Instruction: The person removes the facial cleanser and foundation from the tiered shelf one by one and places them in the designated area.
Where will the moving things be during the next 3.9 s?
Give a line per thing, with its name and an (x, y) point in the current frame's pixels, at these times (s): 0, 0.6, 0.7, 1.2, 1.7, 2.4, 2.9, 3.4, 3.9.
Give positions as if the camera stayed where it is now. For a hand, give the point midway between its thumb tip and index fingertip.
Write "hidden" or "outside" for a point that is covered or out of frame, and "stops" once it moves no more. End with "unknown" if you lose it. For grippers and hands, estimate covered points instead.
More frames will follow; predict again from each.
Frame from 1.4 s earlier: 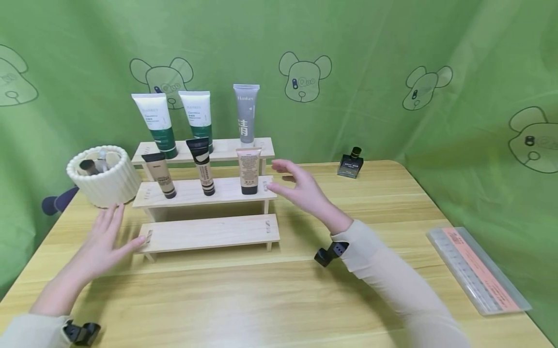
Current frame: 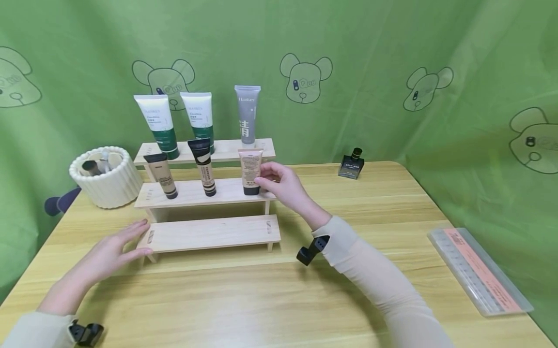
pale pink foundation tube with black cap: (251, 172) (279, 167) (287, 166) (306, 173) (308, 188) (306, 201) stops
right hand: (270, 176) (296, 172) (303, 172) (322, 177) (325, 189) (322, 200) (323, 202) (325, 202) (327, 183)

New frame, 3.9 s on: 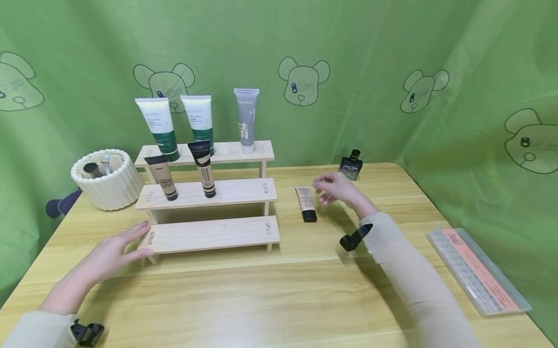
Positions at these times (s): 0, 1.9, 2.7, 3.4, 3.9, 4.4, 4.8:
black and beige foundation tube with striped cap: (205, 169) (204, 169) (231, 169) (299, 171) (331, 183) (336, 197) (336, 199)
right hand: (326, 184) (222, 175) (246, 175) (312, 178) (344, 188) (349, 199) (350, 202)

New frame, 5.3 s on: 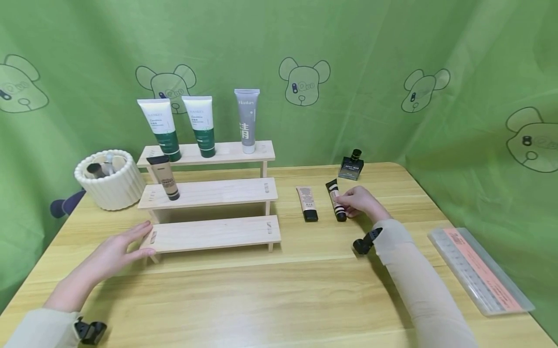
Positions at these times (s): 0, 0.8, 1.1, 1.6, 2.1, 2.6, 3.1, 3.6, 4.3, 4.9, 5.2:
tan foundation tube with black ends: (165, 177) (165, 177) (165, 177) (165, 177) (165, 177) (165, 177) (165, 177) (169, 180) (205, 182) (266, 172) (296, 170)
right hand: (350, 202) (353, 192) (341, 174) (282, 164) (223, 173) (192, 175) (185, 179) (189, 181) (224, 183) (282, 174) (311, 173)

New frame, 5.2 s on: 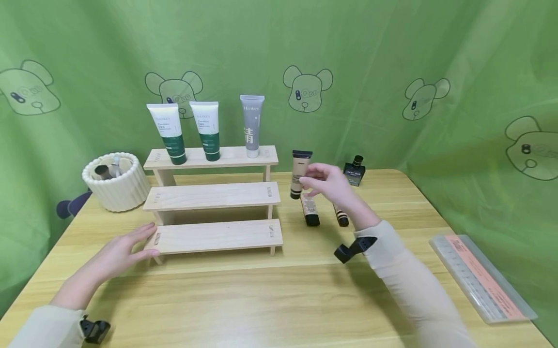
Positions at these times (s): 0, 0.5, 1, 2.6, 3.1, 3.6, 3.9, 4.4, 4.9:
tan foundation tube with black ends: (299, 174) (341, 179) (360, 193) (367, 205) stops
right hand: (314, 177) (355, 180) (374, 193) (382, 202) (377, 176) (334, 153) (308, 145) (280, 129) (271, 123)

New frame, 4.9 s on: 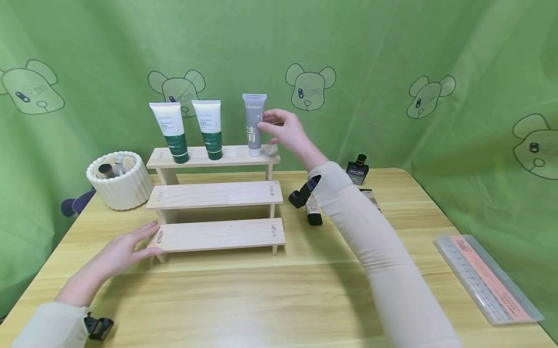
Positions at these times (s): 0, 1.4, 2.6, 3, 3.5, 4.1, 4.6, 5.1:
gray facial cleanser tube: (255, 125) (291, 149) (318, 247) (326, 258) (327, 261) stops
right hand: (274, 122) (310, 148) (334, 239) (339, 248) (342, 251) (342, 252) (347, 233) (331, 195)

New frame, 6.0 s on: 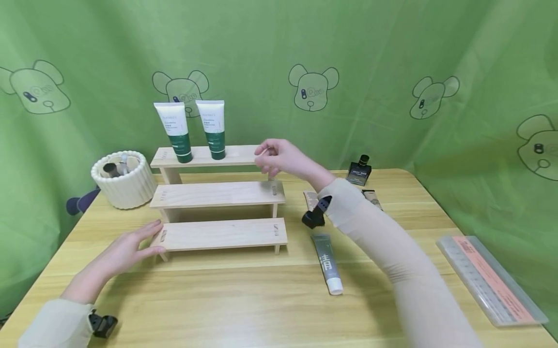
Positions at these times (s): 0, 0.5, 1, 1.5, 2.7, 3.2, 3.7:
white and green facial cleanser tube: (214, 129) (214, 129) (213, 129) (215, 129) (265, 165) (302, 185) (334, 207)
right hand: (269, 159) (244, 135) (234, 134) (235, 135) (283, 170) (318, 190) (351, 211)

